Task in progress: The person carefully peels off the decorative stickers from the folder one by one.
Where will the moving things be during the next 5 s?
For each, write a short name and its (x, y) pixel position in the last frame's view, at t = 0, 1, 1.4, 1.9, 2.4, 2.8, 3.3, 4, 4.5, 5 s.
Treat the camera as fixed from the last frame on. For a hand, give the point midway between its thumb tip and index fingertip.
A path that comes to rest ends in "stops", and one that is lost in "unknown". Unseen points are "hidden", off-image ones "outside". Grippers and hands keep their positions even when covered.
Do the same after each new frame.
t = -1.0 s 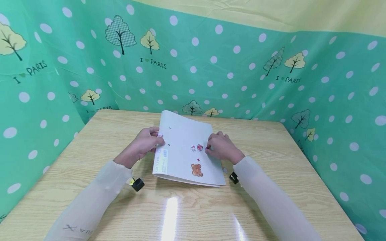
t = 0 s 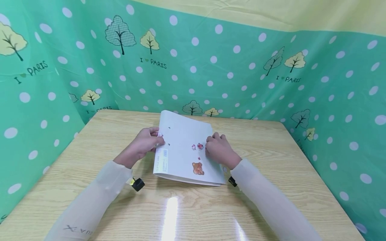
small pink character sticker: hidden hidden (207, 146) (213, 146) (229, 155) stops
right hand: (206, 151) (206, 146) (207, 147) (213, 144) (227, 141) (229, 143) (227, 150) (219, 146) (203, 143) (196, 144)

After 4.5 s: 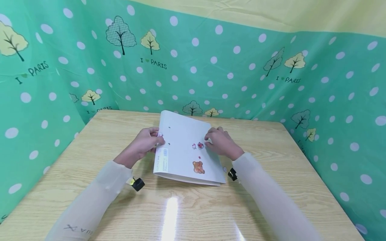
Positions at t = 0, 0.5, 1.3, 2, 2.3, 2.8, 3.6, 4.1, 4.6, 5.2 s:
small pink and white character sticker: (194, 146) (194, 146) (194, 146) (196, 145) (199, 145) (215, 148) (221, 149) (221, 149) hidden hidden
right hand: (203, 143) (196, 144) (192, 146) (197, 145) (204, 144) (216, 146) (221, 150) (221, 149) (218, 146) (204, 144)

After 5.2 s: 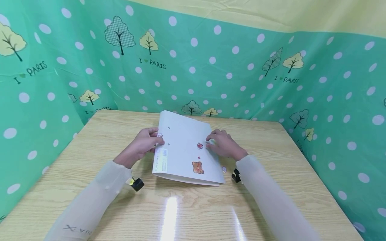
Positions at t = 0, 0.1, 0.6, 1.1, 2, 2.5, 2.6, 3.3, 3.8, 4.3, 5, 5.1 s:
right hand: (203, 144) (203, 145) (197, 148) (197, 149) (198, 150) (197, 150) (197, 150) (197, 151) (198, 152) (198, 153) (202, 149) (200, 150)

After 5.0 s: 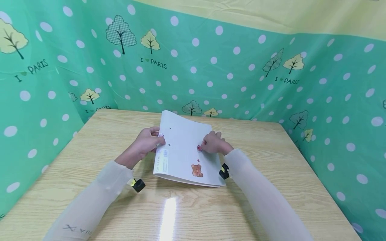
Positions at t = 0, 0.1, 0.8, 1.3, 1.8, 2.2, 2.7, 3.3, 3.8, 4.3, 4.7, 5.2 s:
round red character sticker: (199, 147) (199, 147) (201, 145) (213, 145) (221, 150) (221, 150) (222, 150) hidden hidden hidden hidden hidden
right hand: (202, 149) (201, 150) (202, 146) (215, 146) (223, 148) (224, 149) (222, 149) (214, 148) (207, 150) (201, 157) (197, 161) (196, 162)

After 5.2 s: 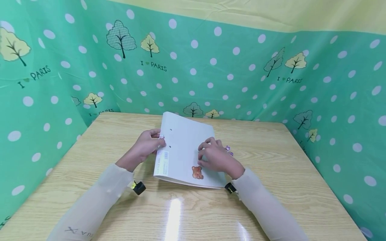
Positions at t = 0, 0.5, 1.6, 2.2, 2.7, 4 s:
tiny red sticker: (199, 161) (199, 161) (199, 160) (202, 157) (219, 148) hidden
right hand: (196, 164) (196, 164) (198, 162) (201, 159) (217, 150) (216, 151)

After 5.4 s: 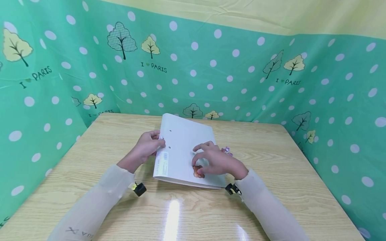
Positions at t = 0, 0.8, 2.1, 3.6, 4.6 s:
brown bear sticker: (198, 172) (198, 173) (200, 171) (226, 153) (223, 157)
right hand: (193, 172) (194, 175) (201, 167) (228, 153) (228, 152)

